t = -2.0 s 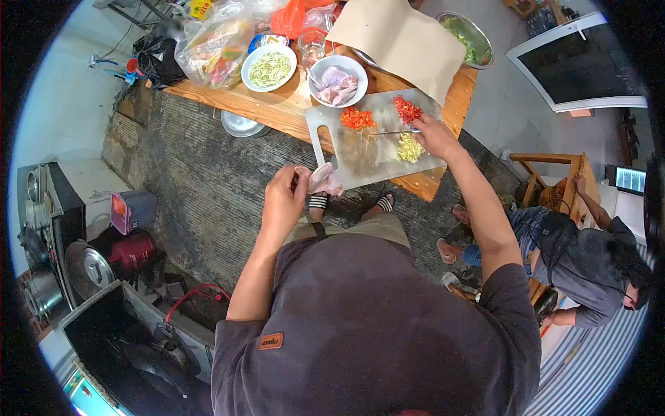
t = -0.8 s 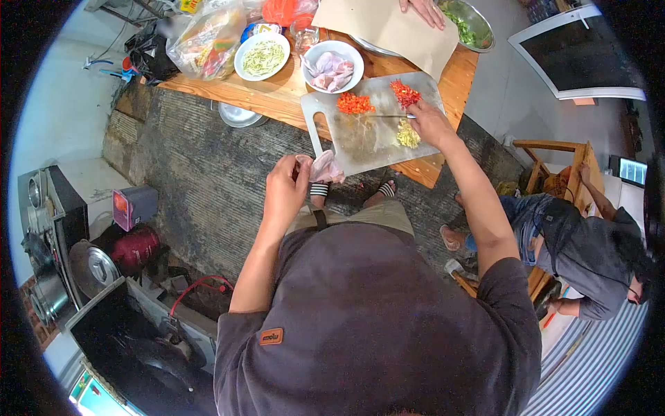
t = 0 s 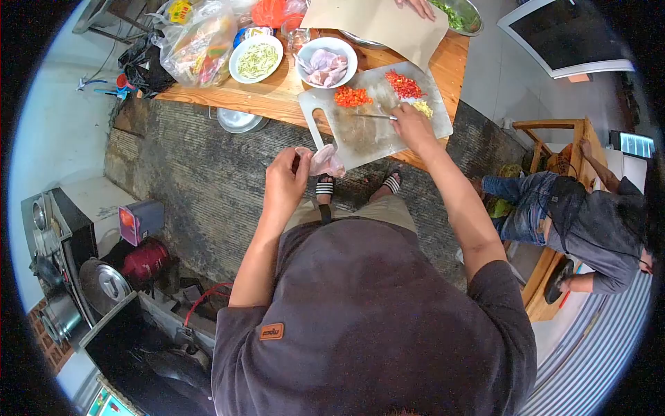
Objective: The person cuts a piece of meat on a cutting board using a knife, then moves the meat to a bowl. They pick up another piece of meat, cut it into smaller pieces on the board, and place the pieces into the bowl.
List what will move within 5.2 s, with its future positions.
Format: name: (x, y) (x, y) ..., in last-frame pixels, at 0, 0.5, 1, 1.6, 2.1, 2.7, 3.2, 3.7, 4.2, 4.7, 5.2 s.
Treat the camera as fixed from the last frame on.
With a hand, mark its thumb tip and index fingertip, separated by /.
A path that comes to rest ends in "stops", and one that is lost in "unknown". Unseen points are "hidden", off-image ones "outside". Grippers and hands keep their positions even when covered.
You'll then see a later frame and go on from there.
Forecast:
kitchen knife with black handle: (380, 116) (385, 158) (379, 166) (397, 173) (388, 167) (390, 163) (388, 158) (382, 153) stops
raw chicken wing: (325, 161) (332, 152) (349, 150) (382, 141) (373, 142) (375, 140) stops
left hand: (308, 155)/(304, 156) (321, 139)/(314, 141) (351, 124)/(341, 128) (387, 133)/(379, 127) (367, 151)/(366, 130) (374, 153)/(375, 140) (375, 149)/(375, 139) (370, 148)/(372, 140) stops
right hand: (392, 124)/(392, 115) (395, 172)/(400, 166) (385, 177)/(390, 177) (403, 188)/(407, 187) (389, 186)/(395, 187) (389, 179)/(394, 179) (389, 177)/(393, 176) (383, 173)/(387, 168) (375, 173)/(381, 175) (374, 173)/(380, 177) (374, 166)/(378, 171)

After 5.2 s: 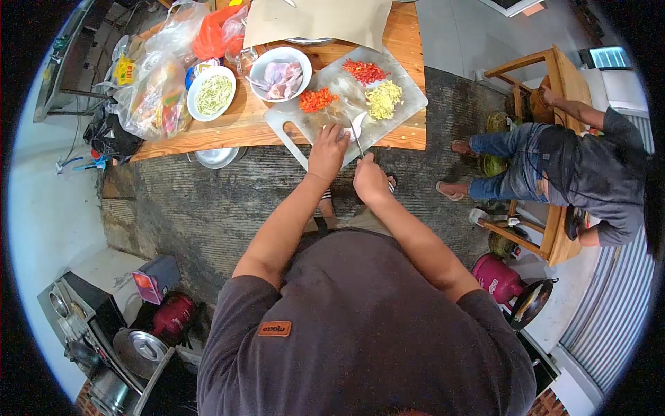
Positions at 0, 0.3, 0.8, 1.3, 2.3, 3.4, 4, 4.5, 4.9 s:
right hand: (359, 161)/(365, 165) (363, 158)/(369, 164) (363, 149)/(370, 151) (362, 151)/(368, 155) (359, 150)/(366, 153) (357, 155)/(363, 157) (354, 156)/(362, 158) (357, 161)/(365, 164) (361, 162)/(367, 166)

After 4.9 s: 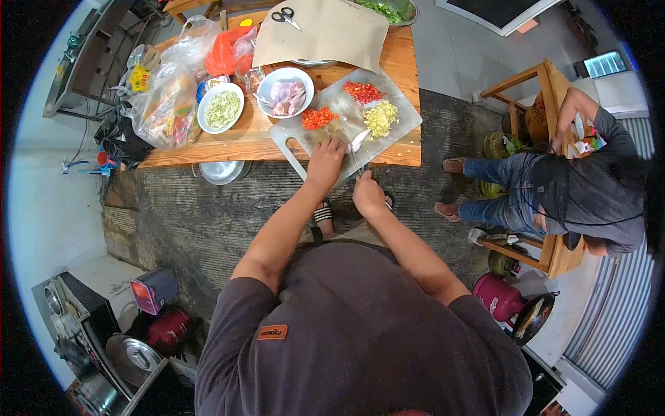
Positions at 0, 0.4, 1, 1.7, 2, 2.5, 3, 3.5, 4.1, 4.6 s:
kitchen knife with black handle: (355, 161) (356, 163) (356, 169) (390, 170) (394, 173) (394, 168) (403, 172) (402, 177) (386, 172) (382, 170)
raw chicken wing: (345, 148) (345, 146) (336, 148) (320, 155) (320, 155) (320, 155) (320, 155) (325, 151) (328, 147) (351, 155)
left hand: (338, 157)/(343, 146) (335, 156)/(340, 144) (325, 156)/(332, 144) (359, 144)/(359, 137) (356, 141)/(353, 136) (355, 141)/(353, 134) (305, 91)/(298, 88) (327, 163)/(310, 146) (324, 158)/(315, 149) (339, 154)/(337, 164)
right hand: (359, 177)/(365, 180) (359, 177)/(365, 180) (358, 178)/(366, 181) (387, 187)/(394, 194) (393, 189)/(400, 196) (395, 186)/(405, 193) (403, 190)/(412, 196) (402, 193)/(411, 199) (388, 189)/(398, 194) (381, 182)/(391, 186)

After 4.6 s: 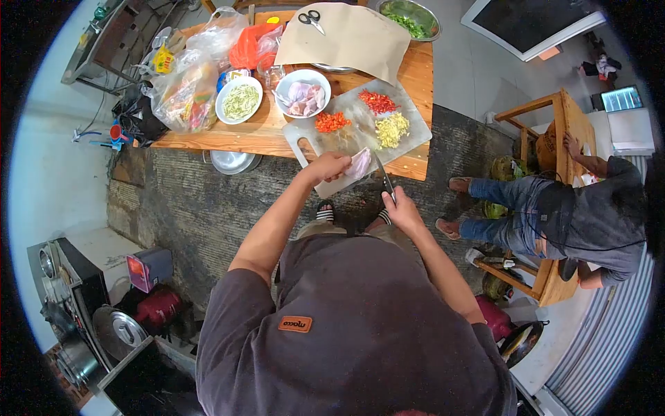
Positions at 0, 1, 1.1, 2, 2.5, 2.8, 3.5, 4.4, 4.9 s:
kitchen knife with black handle: (387, 180) (371, 175) (371, 176) (355, 173) (354, 172) (356, 175) (352, 167) stops
left hand: (347, 159)/(344, 169) (351, 177)/(348, 167) (352, 174)/(349, 165) (340, 174)/(344, 166) (340, 175)/(344, 167) (339, 174)/(343, 166) (336, 173)/(342, 164) (338, 172)/(342, 166) (339, 173)/(335, 155)
right hand: (384, 192)/(394, 197) (372, 193)/(379, 196) (372, 192)/(379, 195) (362, 191)/(369, 190) (360, 190)/(367, 193) (360, 191)/(367, 193) (354, 182)/(361, 185) stops

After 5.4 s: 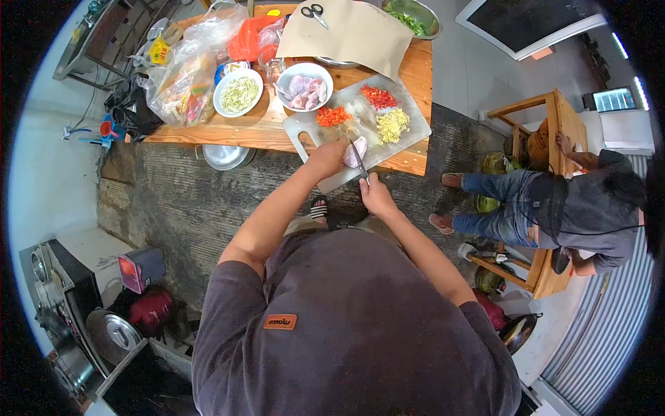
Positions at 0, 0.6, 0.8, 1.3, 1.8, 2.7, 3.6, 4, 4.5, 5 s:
raw chicken wing: (354, 152) (356, 146) (351, 145) (351, 145) (363, 150) (362, 158) (361, 168) (362, 161) (356, 156) (360, 160)
left hand: (344, 164)/(342, 149) (339, 159)/(346, 144) (339, 163)/(339, 143) (347, 152)/(340, 146) (353, 159)/(354, 150) (348, 168)/(353, 159) (345, 172)/(349, 164) (348, 176)/(350, 166) (344, 171)/(344, 161) (345, 167)/(347, 160)

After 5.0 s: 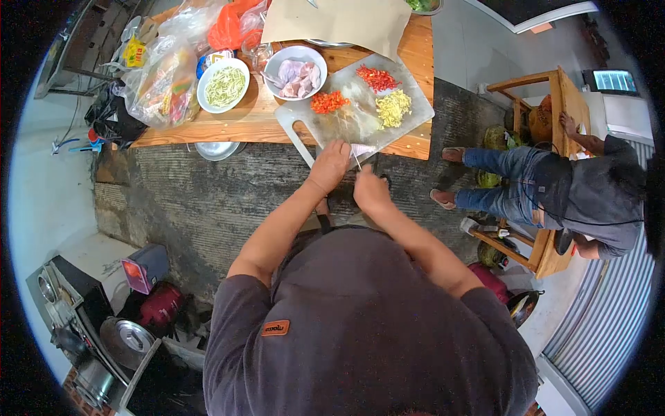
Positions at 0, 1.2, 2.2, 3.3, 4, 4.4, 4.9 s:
kitchen knife with black handle: (355, 158) (356, 147) (360, 153) (360, 152) (355, 144) (356, 146) (357, 151)
raw chicken wing: (361, 150) (357, 144) (364, 145) (362, 136) stops
right hand: (360, 174)/(366, 173) (366, 161)/(373, 160) (365, 173)/(372, 176) (369, 174)/(371, 172) (363, 162)/(366, 160) (363, 163)/(366, 162) (363, 167)/(368, 165)

